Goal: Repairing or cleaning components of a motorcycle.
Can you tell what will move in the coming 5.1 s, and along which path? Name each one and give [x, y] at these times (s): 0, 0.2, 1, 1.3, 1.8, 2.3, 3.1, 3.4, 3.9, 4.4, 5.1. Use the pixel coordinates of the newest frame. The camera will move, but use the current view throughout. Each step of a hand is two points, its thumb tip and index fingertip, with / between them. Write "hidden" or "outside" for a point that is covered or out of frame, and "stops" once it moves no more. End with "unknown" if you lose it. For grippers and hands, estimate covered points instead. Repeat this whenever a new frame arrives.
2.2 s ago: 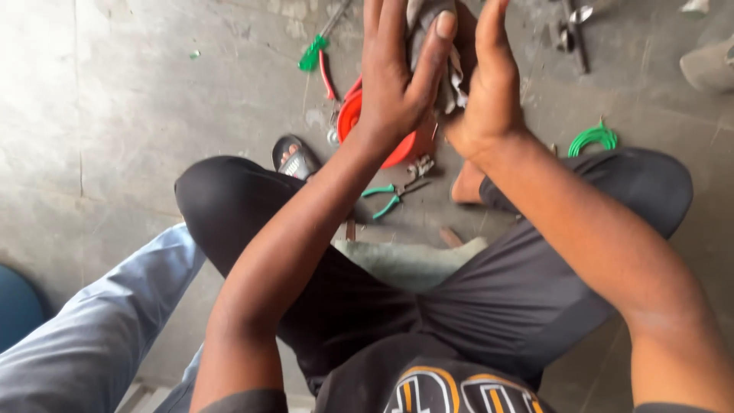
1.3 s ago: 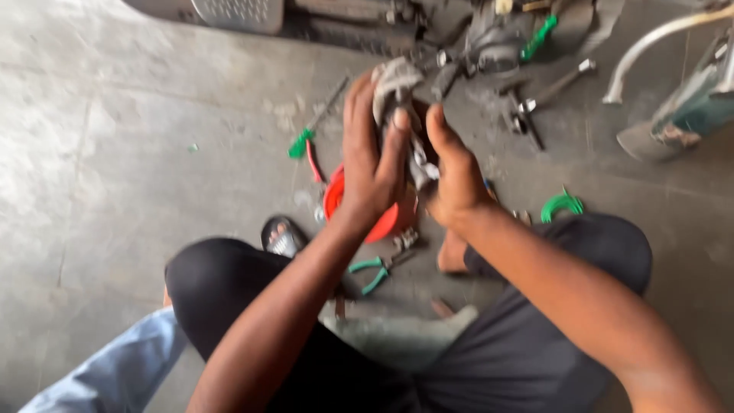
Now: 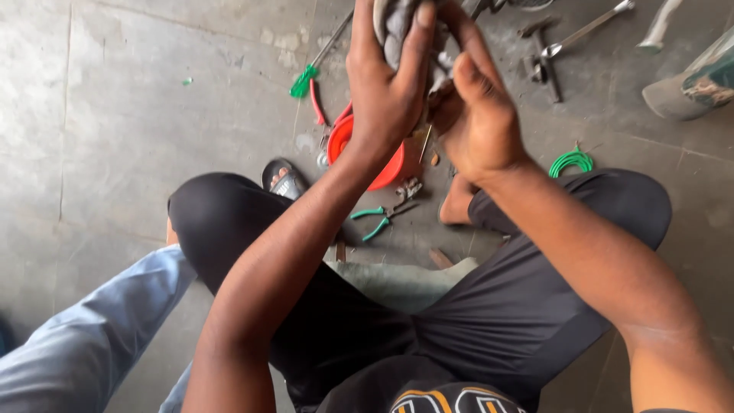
grey cloth rag: [411, 34] [409, 45] [431, 84] [414, 55] [407, 11] [406, 38] [466, 102] [473, 55] [484, 44] stops
left hand: [424, 21]/outside [415, 11]/[406, 8] [440, 24]/[423, 24] outside/[415, 14] outside outside/[408, 2] [433, 53]/[441, 29] [445, 40]/[452, 17] [449, 41]/[453, 6] [451, 43]/[449, 5] [450, 41]/[451, 10]
right hand: [476, 59]/[443, 8] [469, 52]/[432, 8] [482, 86]/[410, 63] [470, 83]/[427, 94] [463, 71]/[456, 43] [447, 74]/[444, 40] [469, 50]/[476, 52] [510, 31]/[489, 11] [509, 22]/[493, 1] [513, 23]/[500, 5] [513, 28]/[502, 5]

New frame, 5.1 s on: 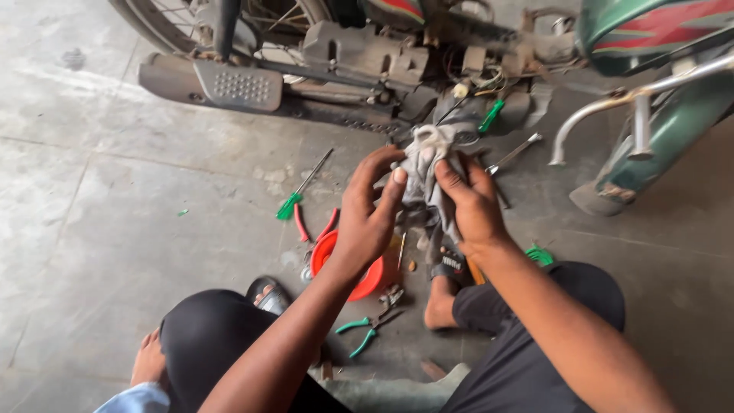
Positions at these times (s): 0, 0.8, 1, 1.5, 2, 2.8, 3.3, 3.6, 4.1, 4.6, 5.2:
grey cloth rag: [428, 174] [432, 181] [436, 174] [430, 178] [432, 174] [433, 181] [432, 189] [429, 188] [424, 190] [429, 179] [425, 185]
left hand: [404, 174]/[402, 156] [407, 183]/[406, 165] [412, 172]/[411, 155] [404, 178]/[403, 161] [405, 176]/[405, 159] [422, 184]/[408, 149] [421, 190]/[413, 159] [418, 194]/[409, 164] [414, 194]/[404, 159] [416, 190]/[399, 152] [427, 193]/[407, 151]
right hand: [445, 164]/[436, 151] [450, 172]/[437, 158] [454, 159]/[441, 144] [446, 167]/[436, 155] [448, 166]/[438, 152] [450, 165]/[439, 151] [446, 173]/[431, 163] stops

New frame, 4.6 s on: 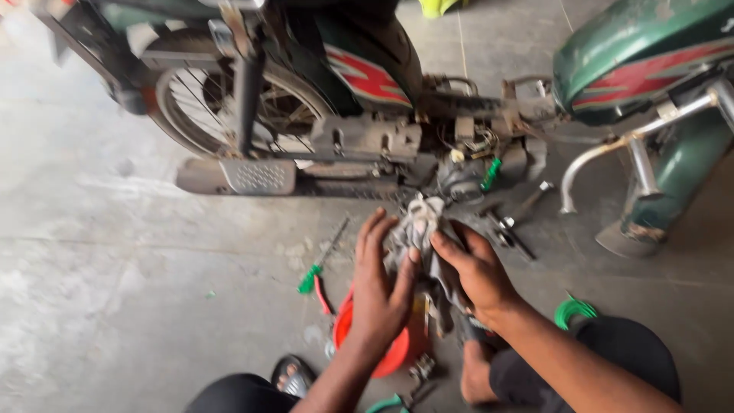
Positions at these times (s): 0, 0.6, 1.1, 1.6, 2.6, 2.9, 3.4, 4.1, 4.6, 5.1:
grey cloth rag: [424, 243] [420, 249] [418, 247] [419, 248] [385, 257] [444, 247] [458, 371] [420, 406] stops
left hand: [412, 255]/[393, 221] [423, 257]/[399, 220] [441, 265]/[391, 213] [428, 265]/[392, 219] [361, 233]/[370, 245] [395, 263]/[379, 223] [297, 251]/[324, 248] [307, 361]/[318, 366] [282, 395]/[291, 385] [244, 263]/[260, 268]
right hand: [437, 235]/[423, 229] [441, 237]/[424, 229] [459, 235]/[405, 255] [454, 241]/[409, 242] [425, 270]/[402, 282] [422, 259]/[412, 234] [420, 354]/[424, 356] [404, 375]/[396, 350] [415, 373]/[405, 349] [429, 410]/[415, 388]

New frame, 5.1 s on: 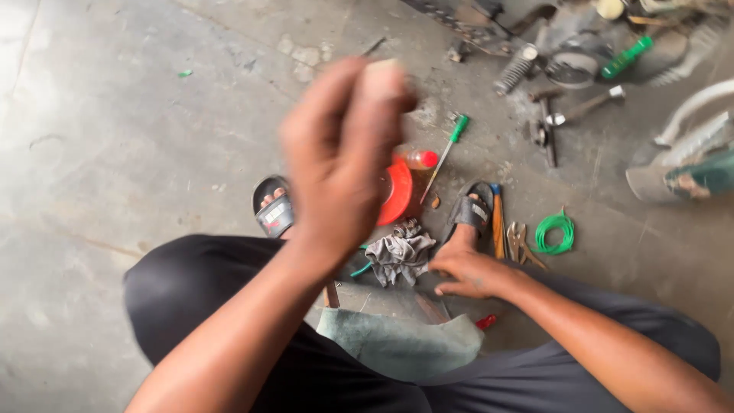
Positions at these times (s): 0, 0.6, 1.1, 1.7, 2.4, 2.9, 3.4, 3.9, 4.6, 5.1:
pale yellow plastic carburetor float: hidden hidden [420, 214] [538, 226] [537, 238] [539, 223] [518, 233] [510, 228] [522, 242] [520, 230]
left hand: [380, 79]/[391, 95] [382, 101]/[401, 106] [412, 88]/[406, 89] [515, 232]/[525, 209] [472, 208]/[487, 189] [521, 246]/[516, 214] [525, 256]/[530, 207] [517, 245]/[509, 227] [520, 275]/[522, 210] [505, 249]/[517, 195]
right hand: [438, 285]/[427, 261] [345, 210]/[346, 202] [425, 207]/[412, 211] [541, 220]/[529, 201] [541, 244]/[523, 216] [545, 220]/[523, 210] [527, 241]/[522, 219] [573, 226]/[570, 190] [552, 239]/[539, 219] [547, 252]/[554, 232]

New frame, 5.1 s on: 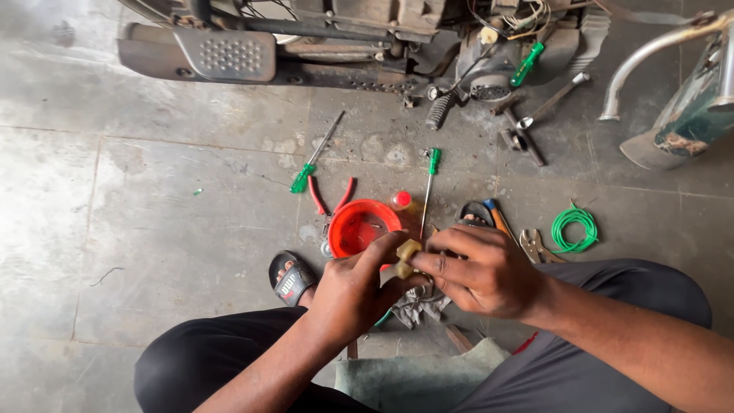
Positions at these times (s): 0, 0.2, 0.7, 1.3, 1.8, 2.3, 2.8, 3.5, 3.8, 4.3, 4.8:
pale yellow plastic carburetor float: [407, 259] [405, 273] [403, 235] [389, 244] [398, 256] [396, 246] [402, 250] [411, 259] [409, 262] stops
left hand: [411, 277]/[398, 231] [408, 293]/[398, 239] [394, 260]/[392, 232] [414, 288]/[397, 236] [418, 292]/[394, 254] [388, 257]/[403, 222] [394, 263]/[411, 225] [407, 279]/[418, 235] [404, 281]/[413, 234] [404, 277]/[412, 237] [401, 266]/[414, 242]
right hand: [435, 273]/[420, 256] [436, 281]/[418, 272] unknown

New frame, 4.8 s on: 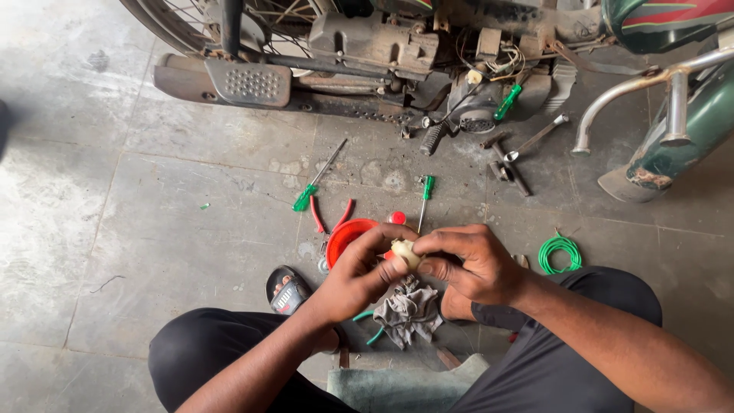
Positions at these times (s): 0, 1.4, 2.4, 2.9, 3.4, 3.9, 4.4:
pale yellow plastic carburetor float: [405, 254] [400, 242] [405, 239] [389, 230] [389, 232] [390, 234] [396, 234]
left hand: [401, 255]/[413, 239] [411, 261]/[403, 231] [406, 256]/[411, 219] [398, 250]/[396, 211] [396, 253]/[390, 208] [398, 256]/[395, 217] [396, 246]/[396, 221]
right hand: [420, 273]/[415, 259] [411, 262]/[407, 246] [417, 258]/[406, 240] [434, 245]/[408, 237] [438, 238]/[422, 236] [433, 233]/[424, 225] [422, 248]/[411, 234]

